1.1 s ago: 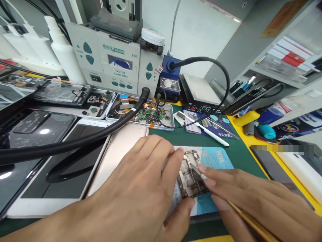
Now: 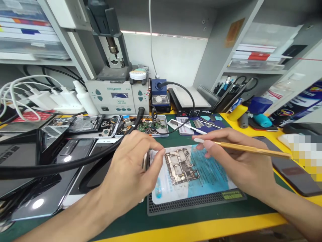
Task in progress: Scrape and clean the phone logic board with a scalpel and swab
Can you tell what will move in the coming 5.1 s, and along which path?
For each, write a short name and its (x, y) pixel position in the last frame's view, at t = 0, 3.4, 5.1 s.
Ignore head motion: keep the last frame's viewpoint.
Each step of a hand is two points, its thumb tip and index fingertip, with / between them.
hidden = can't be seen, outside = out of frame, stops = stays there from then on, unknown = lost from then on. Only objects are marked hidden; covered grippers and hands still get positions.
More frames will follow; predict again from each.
gold-handled scalpel: (241, 148) (217, 138) (222, 143)
left hand: (160, 149)/(161, 154) outside unknown
right hand: (205, 141)/(200, 140) (197, 138)/(195, 144) (215, 143)/(191, 147)

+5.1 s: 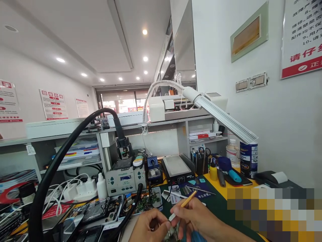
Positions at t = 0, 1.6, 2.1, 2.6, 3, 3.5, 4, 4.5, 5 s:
gold-handled scalpel: (183, 205) (182, 207) (184, 202) (183, 206) (184, 211) (188, 199) (186, 202) (185, 207) (183, 221)
phone logic board: (172, 235) (172, 235) (172, 235) (172, 235) (172, 235) (172, 235) (172, 235) (168, 241) outside
right hand: (172, 205)/(171, 213) (174, 220)/(171, 222) (175, 213)/(173, 215) (172, 220)/(170, 223) (171, 226)/(169, 225) (177, 202)/(177, 209) (171, 215)/(174, 217) (169, 220)/(171, 222) (171, 232)/(168, 233)

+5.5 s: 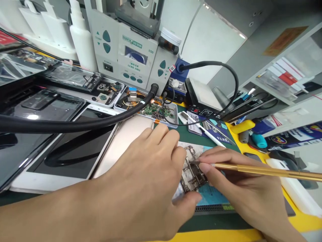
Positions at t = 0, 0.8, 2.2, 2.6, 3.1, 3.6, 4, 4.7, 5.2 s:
gold-handled scalpel: (254, 170) (257, 159) (258, 157) (266, 162) (274, 169) (276, 169) (272, 174) (272, 177) (271, 177)
phone logic board: (190, 171) (192, 168) (195, 174) (197, 174) (197, 174) (199, 173) (197, 167) stops
left hand: (200, 193)/(180, 169) (189, 179)/(183, 159) (207, 183)/(201, 152) (204, 184)/(201, 153) (202, 183)/(200, 154) (204, 183)/(202, 158) (196, 182)/(188, 158) (195, 182)/(191, 157) (194, 185)/(192, 156)
right hand: (201, 163)/(201, 166) (210, 160)/(209, 159) (212, 158)/(210, 157) (210, 159)/(212, 161) (211, 161)/(211, 164) (214, 162)/(215, 165) (209, 168)/(211, 173) (205, 170)/(207, 175) (204, 169)/(205, 175)

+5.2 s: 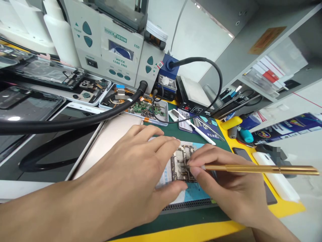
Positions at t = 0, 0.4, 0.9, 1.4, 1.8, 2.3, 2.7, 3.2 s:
gold-handled scalpel: (251, 169) (246, 161) (232, 142) (232, 146) (241, 143) (242, 142) (241, 141) (243, 136)
left hand: (181, 182)/(179, 153) (182, 182)/(181, 152) (184, 161)/(189, 157) (195, 160)/(193, 161) (196, 152)/(191, 166) (200, 136)/(195, 151) (199, 139)/(189, 155) (183, 118)/(171, 125)
right hand: (191, 165)/(191, 171) (193, 162)/(194, 168) (208, 141)/(203, 156) (208, 146)/(204, 164) (215, 140)/(209, 156) (218, 140)/(210, 154) (216, 141)/(209, 154) (219, 131)/(211, 142)

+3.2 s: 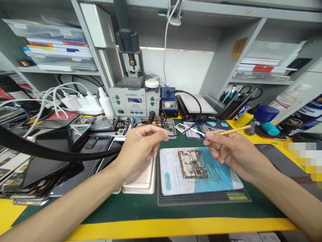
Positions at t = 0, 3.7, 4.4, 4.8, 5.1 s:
gold-handled scalpel: (225, 133) (216, 133) (217, 140) (213, 138) (211, 139)
left hand: (173, 133)/(169, 138) (139, 173)/(137, 165) (183, 176)/(188, 161) (182, 177)/(186, 167) (184, 178)/(186, 168)
right hand: (205, 134)/(207, 144) (197, 143)/(201, 145) (198, 151)/(200, 156) (195, 152)/(198, 154) (192, 154)/(196, 155)

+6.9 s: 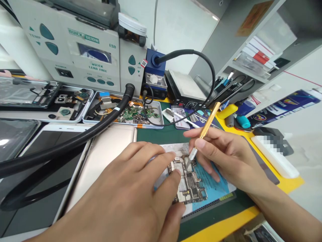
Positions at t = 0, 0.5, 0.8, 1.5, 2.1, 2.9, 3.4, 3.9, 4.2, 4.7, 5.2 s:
gold-handled scalpel: (203, 134) (202, 133) (199, 134) (200, 133) (201, 134) (199, 132) (197, 131) (197, 131) (195, 132) (194, 132) (196, 132)
left hand: (179, 192)/(175, 186) (179, 192)/(173, 186) (180, 190)/(173, 187) (181, 193)/(173, 188) (182, 192)/(177, 182) (181, 194)/(175, 184) (183, 195)/(174, 186) (185, 193)/(177, 183) (185, 200)/(176, 188) (181, 196)/(176, 185) (181, 191)/(178, 183)
right hand: (193, 139)/(183, 135) (191, 141)/(182, 139) (190, 142)/(180, 140) (192, 140)/(181, 138) (192, 141)/(184, 140) (187, 141)/(181, 141) (187, 142)/(181, 143) (185, 144)/(179, 144) (185, 144)/(177, 143) (185, 146)/(174, 145) (189, 141)/(177, 144)

